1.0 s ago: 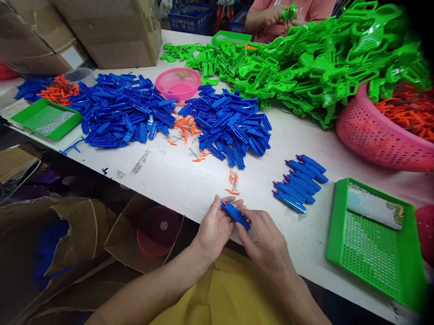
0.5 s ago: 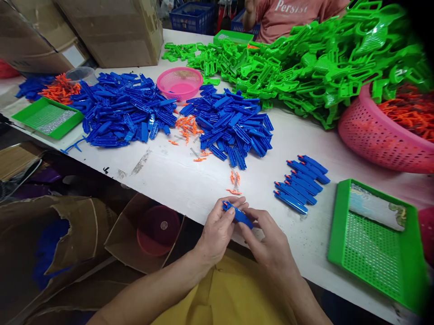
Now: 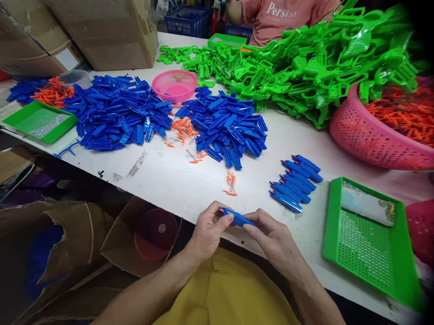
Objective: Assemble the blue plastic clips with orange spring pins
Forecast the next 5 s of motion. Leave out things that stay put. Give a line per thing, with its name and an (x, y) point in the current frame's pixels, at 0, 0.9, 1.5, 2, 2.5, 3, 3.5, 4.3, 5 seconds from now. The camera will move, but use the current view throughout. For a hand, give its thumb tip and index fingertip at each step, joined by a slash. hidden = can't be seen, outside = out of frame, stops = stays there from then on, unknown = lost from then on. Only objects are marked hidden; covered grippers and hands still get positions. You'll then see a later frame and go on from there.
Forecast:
blue clip with orange pin: (237, 218) (273, 213) (297, 210) stops
blue clip base half: hidden hidden hidden (203, 200) (198, 198) (204, 184) (226, 210) (227, 219) (234, 232)
blue clip base half: hidden hidden hidden hidden (194, 188) (197, 196) stops
orange spring pin: (230, 192) (230, 192) (235, 193) (243, 194) (251, 196) (252, 213) (245, 212) (244, 226) (250, 219)
left hand: (235, 214)/(232, 216) (124, 142)/(112, 130) (161, 171)/(157, 159) (195, 206)/(205, 181) (191, 191)/(198, 188) (205, 186)/(204, 185) (213, 194)/(224, 194) (230, 225)/(230, 217) (237, 231)/(236, 225)

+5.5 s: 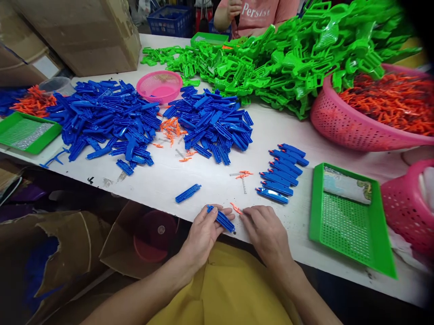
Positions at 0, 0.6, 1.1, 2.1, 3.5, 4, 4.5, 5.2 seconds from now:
blue clip base half: (222, 219) (221, 209) (219, 209) (210, 209) (228, 214) stops
orange spring pin: (237, 209) (219, 210) (218, 208) (206, 207) hidden hidden hidden hidden
blue clip cover half: hidden hidden hidden (229, 184) (230, 211) stops
left hand: (219, 206)/(221, 208) (210, 197)/(225, 203) (221, 202)/(226, 204) (206, 202)/(210, 199) (212, 197)/(227, 199) (217, 197)/(230, 200) (231, 207)/(233, 201) (232, 211)/(234, 204)
right hand: (245, 215)/(243, 214) (229, 217)/(226, 218) (227, 215)/(225, 217) (242, 191)/(237, 183) (233, 217)/(232, 212) (232, 217)/(228, 209) (232, 218)/(229, 209) (239, 219)/(234, 215)

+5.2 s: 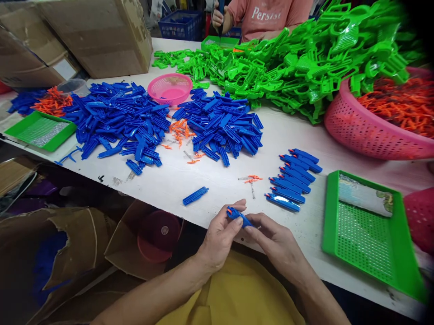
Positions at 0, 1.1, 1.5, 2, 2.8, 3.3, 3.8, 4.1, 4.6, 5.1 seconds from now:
blue clip base half: (239, 218) (248, 222) (266, 214) (282, 207) (284, 212) stops
blue clip base half: (195, 196) (195, 196) (195, 196) (199, 191) (213, 211) (216, 209) (216, 204) (216, 204) (216, 210) (206, 212)
blue clip cover half: (240, 217) (249, 220) (266, 213) (282, 205) (284, 211) stops
orange spring pin: (252, 185) (252, 185) (252, 185) (252, 185) (236, 200) (235, 198) (216, 204) (215, 204) (207, 204) (198, 206)
left hand: (242, 216)/(244, 209) (240, 208)/(242, 214) (231, 212)/(234, 208) (201, 194)/(202, 195) (214, 201)/(216, 204) (204, 193)/(215, 197) (206, 193)/(222, 197) (207, 193)/(222, 197) (218, 202)/(218, 199) (203, 204)/(205, 199)
right hand: (248, 225)/(243, 220) (255, 218)/(250, 226) (271, 221)/(268, 208) (282, 213)/(282, 203) (246, 202)/(243, 197) (242, 202)/(242, 204) (224, 211)/(223, 213) (224, 210)/(223, 213) (224, 201)/(224, 204) (239, 169)/(236, 167)

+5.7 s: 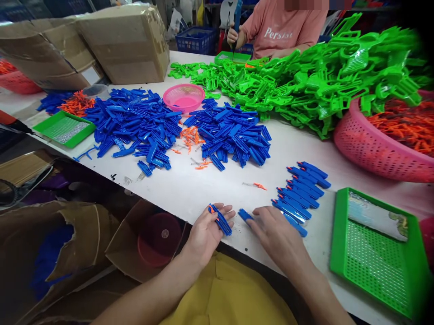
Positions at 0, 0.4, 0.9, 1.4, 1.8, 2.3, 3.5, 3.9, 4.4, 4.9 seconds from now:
blue clip base half: (220, 219) (226, 220) (229, 221) (230, 222) (231, 221) (240, 223) (288, 199) (300, 208) stops
blue clip cover half: (246, 217) (241, 222) (230, 219) (231, 220) (233, 219) (241, 221) (289, 198) (300, 207) stops
blue clip base half: (144, 168) (144, 168) (144, 168) (144, 168) (144, 168) (144, 168) (146, 169) (154, 175) (208, 206) (213, 214)
orange spring pin: (256, 186) (256, 186) (256, 186) (256, 186) (256, 186) (256, 186) (256, 186) (256, 186) (246, 185) (253, 194)
left hand: (219, 211)/(220, 206) (214, 203)/(227, 206) (215, 203)/(231, 206) (217, 204)/(232, 207) (231, 213)/(235, 208) (240, 221)/(236, 223) (148, 174)/(148, 164) (164, 187)/(166, 181) (198, 210)/(209, 198) (203, 212)/(213, 204)
right hand: (250, 217)/(251, 215) (245, 229)/(245, 224) (235, 229)/(233, 223) (235, 229)/(232, 221) (235, 228)/(234, 217) (246, 227)/(244, 228) (281, 199)/(296, 185) (230, 184)/(229, 172) (252, 194)/(250, 183) (269, 203)/(259, 201)

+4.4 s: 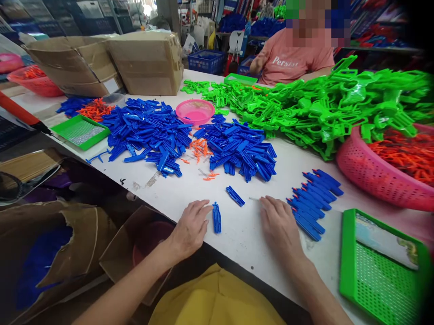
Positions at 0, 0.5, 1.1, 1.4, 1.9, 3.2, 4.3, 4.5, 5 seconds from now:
blue clip base half: (216, 218) (220, 227) (224, 225) (226, 220) (233, 230) (246, 252) (244, 236) stops
orange spring pin: (256, 200) (264, 210) (274, 223) (268, 239) (268, 237) (279, 246) (257, 236) (255, 236) (252, 230)
left hand: (206, 221)/(217, 209) (210, 223)/(220, 216) (217, 229)/(220, 225) (220, 219)/(219, 213) (228, 218)/(226, 215) (260, 234)/(255, 238) (237, 217)/(249, 223) (237, 217)/(249, 222) (254, 230)/(249, 225)
right hand: (259, 209)/(257, 198) (276, 219)/(266, 217) (273, 236)/(263, 231) (284, 256)/(274, 248) (268, 242)/(268, 240) (270, 251)/(267, 246) (253, 245)/(251, 247) (253, 246)/(250, 247) (250, 244)/(248, 247)

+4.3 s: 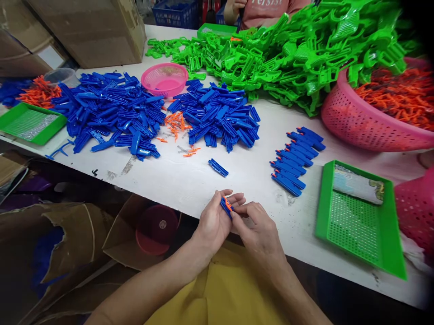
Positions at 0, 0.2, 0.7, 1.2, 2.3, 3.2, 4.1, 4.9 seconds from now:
blue clip base half: (226, 206) (226, 205) (225, 203) (202, 199) (217, 203) (218, 204) (218, 200) (224, 202)
orange spring pin: (228, 205) (227, 204) (224, 200) (197, 196) (211, 199) hidden hidden hidden
blue clip cover half: (218, 168) (218, 168) (218, 168) (217, 169) (236, 199) (219, 202) (220, 199) (225, 201)
left hand: (219, 190)/(230, 193) (218, 189)/(230, 192) (234, 198)/(230, 194) (199, 186)/(198, 180) (209, 189)/(212, 184) (223, 194)/(218, 187) (224, 197)/(221, 185) (224, 196)/(218, 198)
right hand: (235, 213)/(233, 215) (235, 213)/(233, 214) (232, 212)/(231, 215) (221, 177)/(221, 172) (237, 204)/(237, 199) (223, 209)/(222, 204) (225, 207)/(224, 201) (228, 210)/(228, 201)

